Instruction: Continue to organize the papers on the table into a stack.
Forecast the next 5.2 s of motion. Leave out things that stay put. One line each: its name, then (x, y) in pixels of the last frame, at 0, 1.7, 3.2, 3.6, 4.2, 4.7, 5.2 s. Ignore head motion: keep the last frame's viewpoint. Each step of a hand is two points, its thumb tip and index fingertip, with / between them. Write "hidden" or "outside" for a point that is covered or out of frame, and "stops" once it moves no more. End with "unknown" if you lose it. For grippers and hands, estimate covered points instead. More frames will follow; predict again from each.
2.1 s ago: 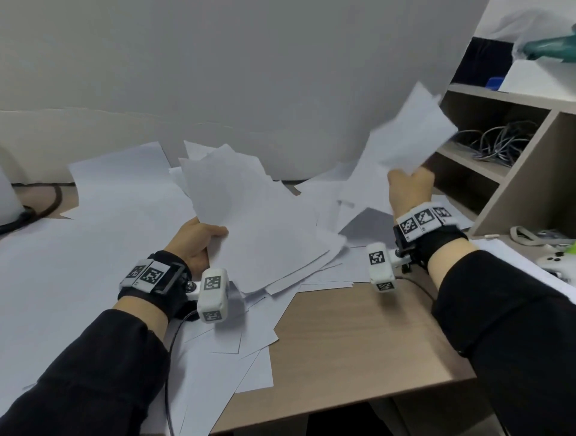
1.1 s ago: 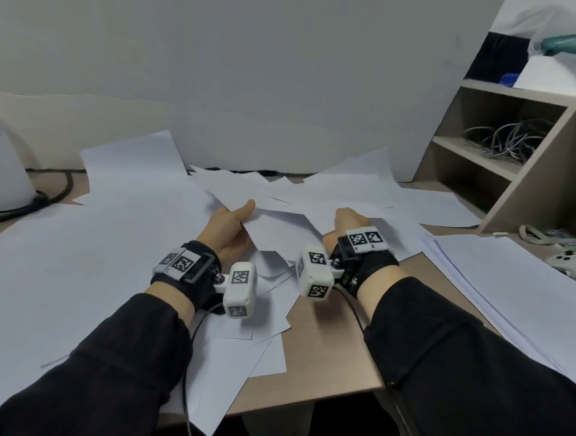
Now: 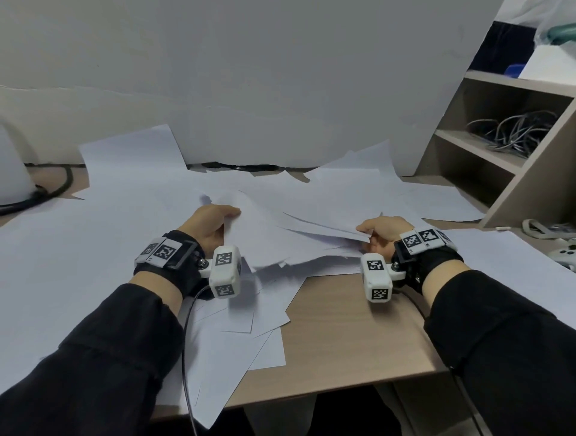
stack of white paper: (284, 229) (283, 202) (279, 206) (284, 208) (284, 208) (275, 205) (240, 186)
bunch of white sheets: (360, 189) (367, 190) (364, 197) (371, 187) (383, 63) outside (324, 147)
left hand: (238, 214)/(243, 216) (256, 226)/(261, 203) (249, 230)/(255, 209) (249, 230)/(256, 210) (242, 234)/(248, 210) (244, 232)/(249, 213) (241, 208)/(243, 192)
right hand: (359, 234)/(362, 230) (393, 206)/(396, 203) (382, 209)/(396, 206) (404, 184)/(413, 186) (449, 70)/(433, 67) (422, 4)/outside (353, 173)/(357, 171)

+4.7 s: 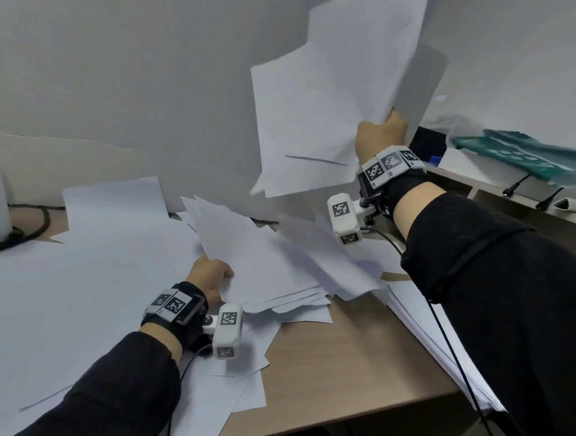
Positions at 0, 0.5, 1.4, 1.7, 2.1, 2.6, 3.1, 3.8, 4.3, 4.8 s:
stack of white paper: (256, 256) (226, 238) (250, 257) (253, 263) (248, 241) (251, 248) (248, 249) (250, 279) (243, 256) (250, 255)
bunch of white sheets: (328, 99) (299, 209) (266, 258) hidden hidden hidden hidden hidden hidden hidden
bunch of white sheets: hidden hidden (355, 250) (355, 250) (344, 256) (343, 250) (351, 222) (272, 222) hidden hidden
left hand: (227, 280)/(232, 262) (226, 258)/(228, 243) (235, 255)/(237, 252) (229, 275)/(232, 265) (230, 263)/(232, 249) (232, 265)/(233, 251) (227, 269)/(225, 253) (210, 231)/(234, 244) (214, 268)/(214, 255) (211, 257)/(215, 253)
right hand: (370, 128)/(364, 110) (322, 231)/(325, 230) (304, 272)/(308, 268) (289, 265)/(290, 261) (361, 259)/(369, 248) (359, 260)/(365, 263) (377, 218)/(385, 213) (289, 249)/(287, 251) (294, 246)/(294, 250) (300, 254)/(297, 250)

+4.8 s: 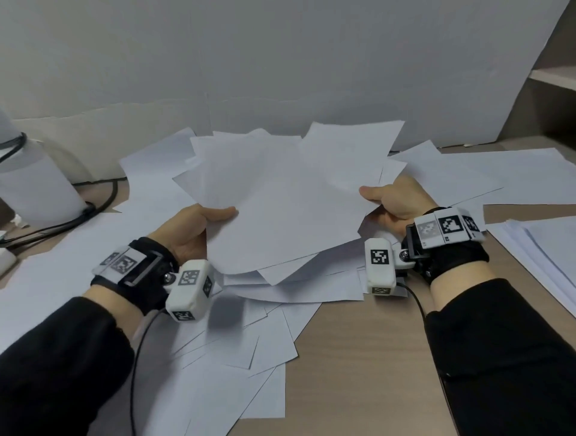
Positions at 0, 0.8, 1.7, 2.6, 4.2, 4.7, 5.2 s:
stack of white paper: (288, 207) (284, 238) (259, 208) (268, 225) (267, 215) (280, 234) (283, 260)
few white sheets: hidden hidden hidden hidden (251, 55) (333, 11) (329, 162)
left hand: (236, 215)/(245, 208) (239, 234)/(250, 220) (208, 222)/(209, 204) (200, 203)/(211, 194) (220, 225)/(225, 225) (216, 229)/(216, 212) (217, 215)/(227, 209)
right hand: (360, 196)/(356, 191) (320, 196)/(322, 204) (376, 193)/(379, 191) (366, 181)/(364, 185) (309, 35)/(319, 63) outside (399, 157)/(403, 156)

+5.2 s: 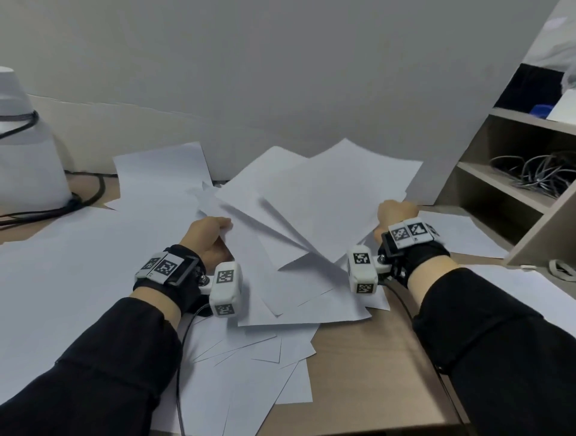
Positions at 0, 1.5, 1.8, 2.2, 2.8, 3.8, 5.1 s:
stack of white paper: (284, 274) (276, 250) (283, 245) (275, 229) (278, 246) (279, 240) (286, 217)
left hand: (231, 226)/(236, 222) (245, 238)/(251, 228) (234, 240)/(241, 221) (232, 229)/(234, 212) (227, 234)/(232, 219) (232, 226)/(231, 229) (246, 225)/(249, 217)
right hand: (386, 203)/(385, 203) (308, 203)/(303, 204) (347, 221)/(355, 223) (340, 224)/(348, 225) (343, 216)/(332, 203) (331, 217)/(333, 212) (342, 216)/(348, 222)

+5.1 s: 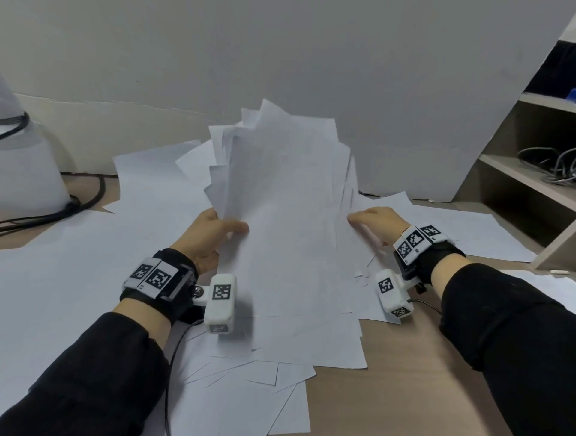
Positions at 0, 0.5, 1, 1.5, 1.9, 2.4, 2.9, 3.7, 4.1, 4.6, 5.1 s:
stack of white paper: (288, 220) (283, 204) (309, 149) (287, 154) (287, 114) (295, 113) (257, 92) (221, 154) (211, 159) (225, 151) (232, 169)
left hand: (245, 230)/(248, 221) (248, 212)/(245, 207) (265, 154)/(267, 135) (257, 145)/(246, 118) (245, 102)/(235, 84) (254, 130)/(241, 120) (209, 98)/(198, 95) (191, 158)/(188, 162) (180, 168)/(185, 168) (190, 154)/(195, 153) (194, 136)/(196, 138)
right hand: (349, 218)/(356, 225) (334, 170)/(331, 171) (354, 145)/(362, 154) (331, 155)/(352, 133) (320, 160)/(333, 142) (326, 146)/(327, 144) (330, 142)/(345, 143) (286, 202)/(282, 195) (295, 181)/(279, 186) (282, 190)/(280, 189) (286, 181)/(287, 174)

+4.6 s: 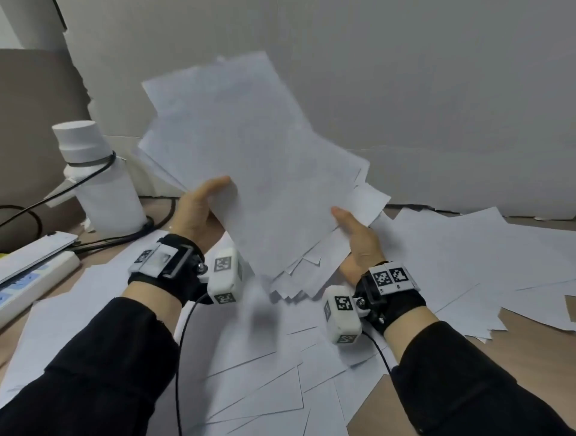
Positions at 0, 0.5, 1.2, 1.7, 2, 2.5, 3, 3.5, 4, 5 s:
stack of white paper: (265, 175) (271, 194) (294, 212) (292, 200) (294, 194) (294, 182) (284, 205) (285, 207) (289, 207) (283, 207)
left hand: (231, 181)/(235, 181) (232, 165)/(236, 165) (223, 198)/(221, 186) (216, 193)/(206, 178) (237, 198)/(232, 174) (227, 172)/(223, 155) (222, 176)/(186, 129) (227, 196)/(218, 184) (230, 182)/(177, 124) (222, 201)/(220, 182)
right hand: (326, 214)/(326, 212) (329, 205)/(333, 195) (363, 192)/(372, 178) (357, 193)/(364, 178) (350, 191)/(361, 176) (360, 176)/(367, 158) (353, 178)/(393, 106) (345, 194)/(355, 175) (358, 196)/(370, 174) (362, 187)/(381, 114)

